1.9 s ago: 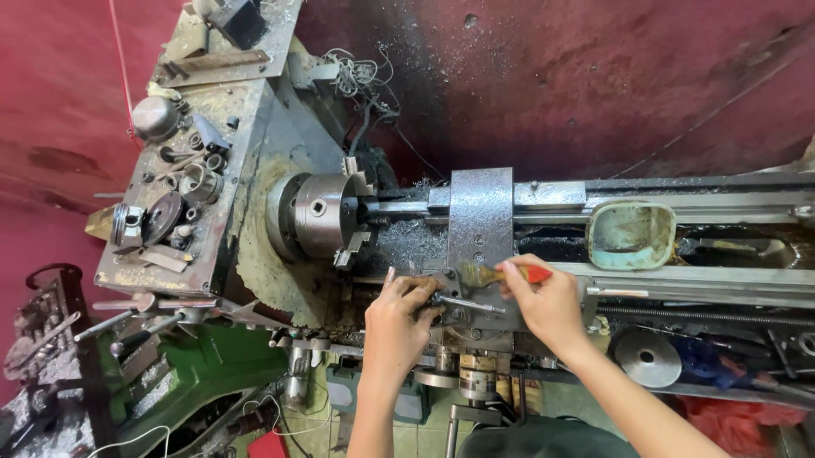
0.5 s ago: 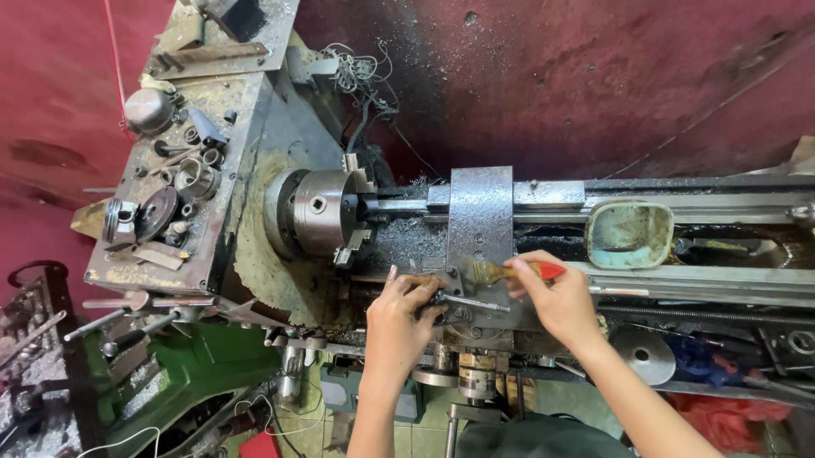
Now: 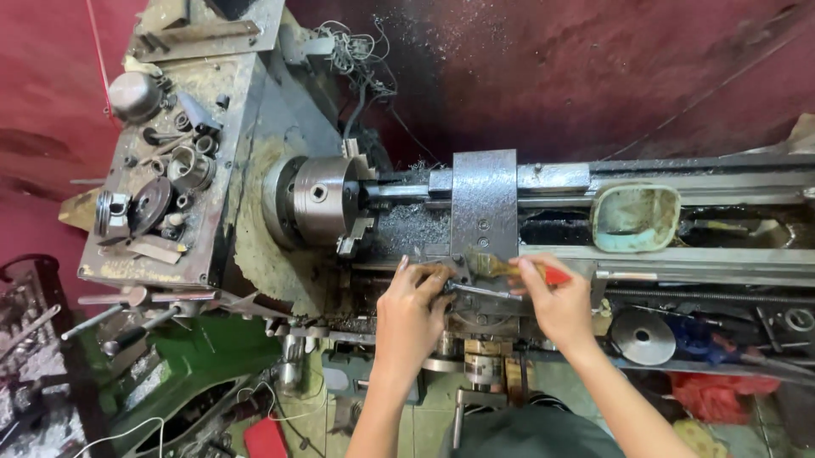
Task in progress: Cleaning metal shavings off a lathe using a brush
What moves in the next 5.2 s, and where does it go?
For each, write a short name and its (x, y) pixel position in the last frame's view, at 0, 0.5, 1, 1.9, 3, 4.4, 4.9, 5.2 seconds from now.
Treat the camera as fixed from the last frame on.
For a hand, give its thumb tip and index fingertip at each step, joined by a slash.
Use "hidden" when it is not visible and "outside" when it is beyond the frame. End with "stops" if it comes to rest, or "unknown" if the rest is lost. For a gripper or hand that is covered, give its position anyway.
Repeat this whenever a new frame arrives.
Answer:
red-tipped paint brush: (514, 270) (519, 277) (540, 235) (439, 177) stops
left hand: (453, 294)/(451, 272) (441, 294)/(448, 275) (446, 290)/(451, 272) (438, 295)/(449, 267) (444, 292)/(452, 271) (470, 418)/(462, 418) (482, 404)/(485, 399) (478, 412)/(485, 408)
right hand: (524, 261)/(512, 264) (524, 271)/(511, 276) (545, 224)/(535, 232) (431, 185)/(439, 185) (432, 176)/(438, 172) (434, 178)/(439, 175) stops

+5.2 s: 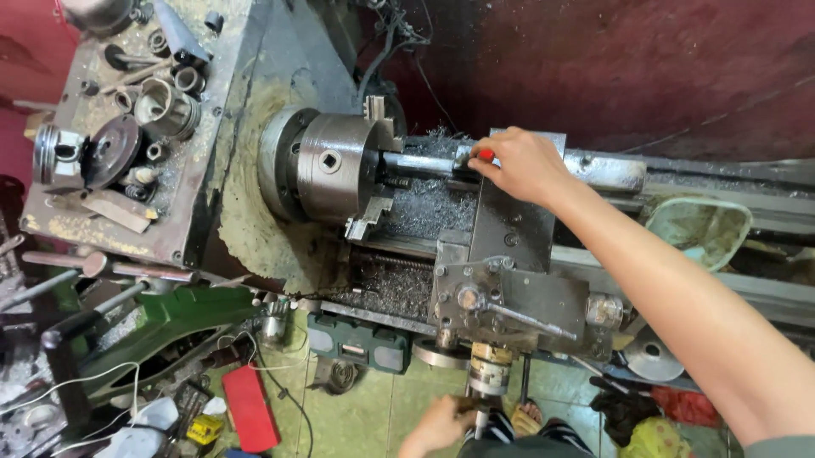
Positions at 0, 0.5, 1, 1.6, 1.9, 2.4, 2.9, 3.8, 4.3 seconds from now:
red-tipped paint brush: (476, 155) (476, 160) (472, 161) (468, 156) (470, 156) (467, 153) (463, 159) (449, 174) (444, 175)
left hand: (476, 415)/(483, 410) (462, 313)/(448, 257) (481, 313)/(481, 285) stops
right hand: (472, 163)/(474, 154) (472, 166)/(474, 158) (467, 169)/(473, 166) (457, 165)/(475, 170) (463, 165)/(472, 160) (456, 159)/(470, 161) (454, 167)/(472, 172) (444, 181)/(445, 173) (439, 183)/(440, 179)

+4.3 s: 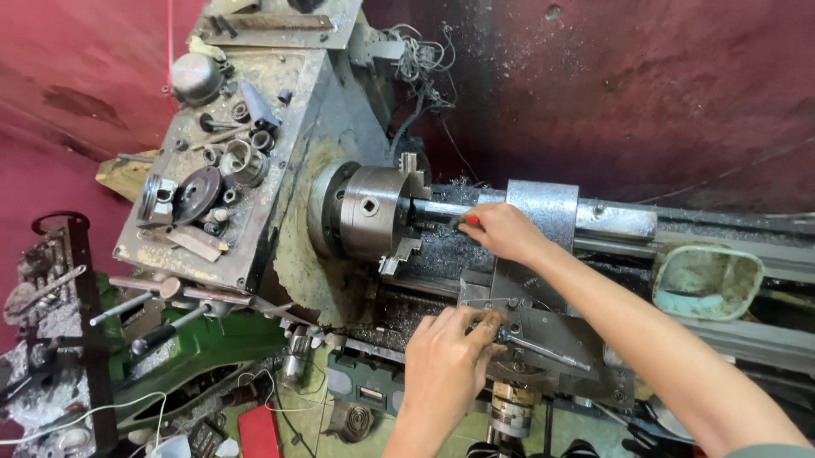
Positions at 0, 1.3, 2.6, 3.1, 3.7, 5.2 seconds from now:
red-tipped paint brush: (466, 220) (474, 221) (481, 229) (479, 226) (484, 223) (490, 221)
right hand: (461, 227)/(462, 224) (469, 224)/(470, 221) (474, 236)/(474, 227) (472, 231)/(476, 229) (477, 227)/(478, 225) (482, 227)/(482, 220)

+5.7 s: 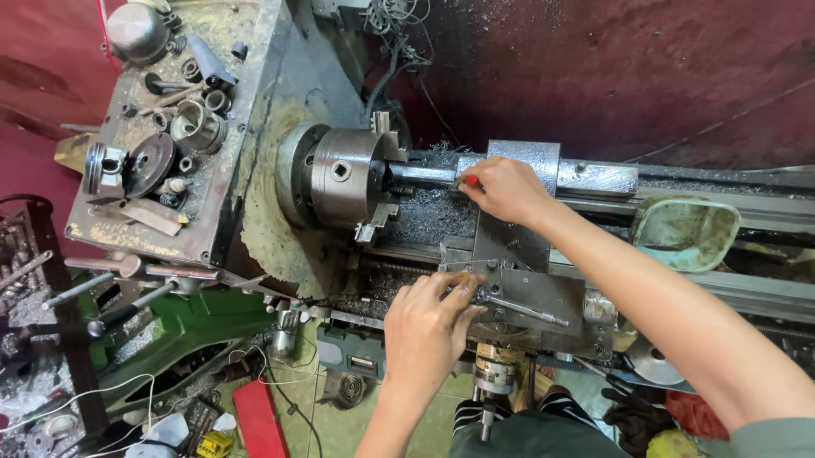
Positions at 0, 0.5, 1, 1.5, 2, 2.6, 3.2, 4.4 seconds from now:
red-tipped paint brush: (469, 182) (467, 181) (469, 186) (462, 195) (541, 186) (621, 220) (645, 227) (642, 233)
left hand: (480, 302)/(480, 278) (480, 304)/(479, 279) (484, 301)/(480, 280) (483, 302)/(482, 281) (430, 396)/(436, 389) (480, 393)/(485, 377) (477, 386)/(483, 383) (456, 386)/(455, 393)
right hand: (463, 186)/(462, 182) (465, 188)/(464, 182) (468, 191)/(469, 188) (459, 200)/(462, 196) (537, 194)/(530, 183) (621, 221)/(616, 220) (648, 229)/(642, 227) (649, 233)/(638, 230)

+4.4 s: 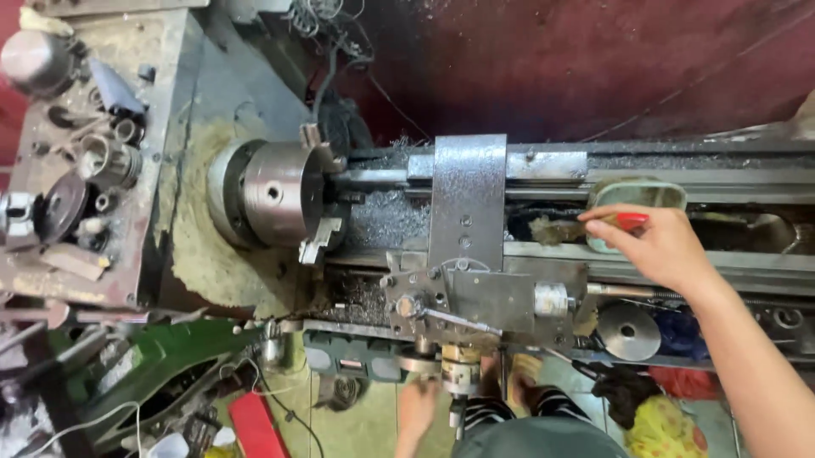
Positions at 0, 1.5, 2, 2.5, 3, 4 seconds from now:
red-tipped paint brush: (586, 226) (562, 230) (571, 238) (548, 236) (525, 231) (562, 232)
left hand: (433, 386)/(433, 393) (442, 386)/(441, 381) (383, 379)/(383, 376) (411, 333)/(398, 305) (426, 328)/(410, 301) (425, 326)/(410, 301)
right hand: (592, 227)/(583, 223) (555, 235)/(558, 227) (563, 235)/(571, 237) (539, 238)/(544, 242) (516, 233)/(525, 245) (554, 240)/(561, 251)

